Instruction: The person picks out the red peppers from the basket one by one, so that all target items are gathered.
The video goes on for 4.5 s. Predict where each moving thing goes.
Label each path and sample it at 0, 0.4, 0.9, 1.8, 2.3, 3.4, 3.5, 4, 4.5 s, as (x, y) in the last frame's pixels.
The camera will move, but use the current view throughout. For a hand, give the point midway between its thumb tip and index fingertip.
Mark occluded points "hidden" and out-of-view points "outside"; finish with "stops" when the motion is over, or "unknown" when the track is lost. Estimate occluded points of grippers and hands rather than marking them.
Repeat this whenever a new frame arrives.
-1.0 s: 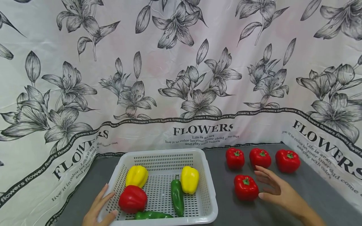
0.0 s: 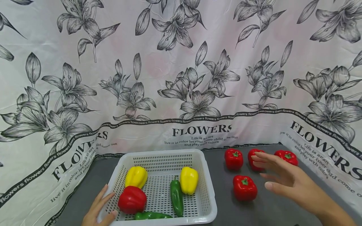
right hand: (262, 166) (249, 162) (226, 160) (191, 156) (172, 157) (151, 168) (149, 170) (143, 177) (138, 184)

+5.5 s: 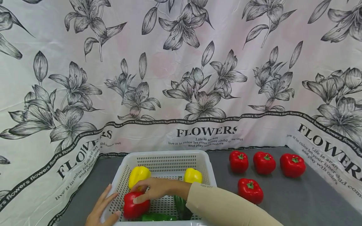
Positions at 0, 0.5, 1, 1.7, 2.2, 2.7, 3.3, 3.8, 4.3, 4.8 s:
red bell pepper: (136, 205) (140, 208) (141, 209) (141, 206) (139, 194) (141, 193) (151, 188) (167, 183) (185, 184) (204, 185)
right hand: (137, 197) (139, 200) (136, 202) (141, 198) (139, 189) (141, 188) (154, 182) (170, 177) (189, 178) (209, 181)

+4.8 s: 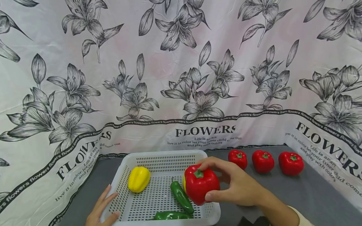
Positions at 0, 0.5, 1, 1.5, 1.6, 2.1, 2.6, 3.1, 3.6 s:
red bell pepper: (201, 184) (218, 179) (238, 176) (255, 175) (259, 175) (269, 177) (277, 179) (281, 182) (280, 186)
right hand: (206, 179) (222, 176) (241, 171) (258, 170) (261, 171) (272, 172) (279, 173) (282, 175) (279, 180)

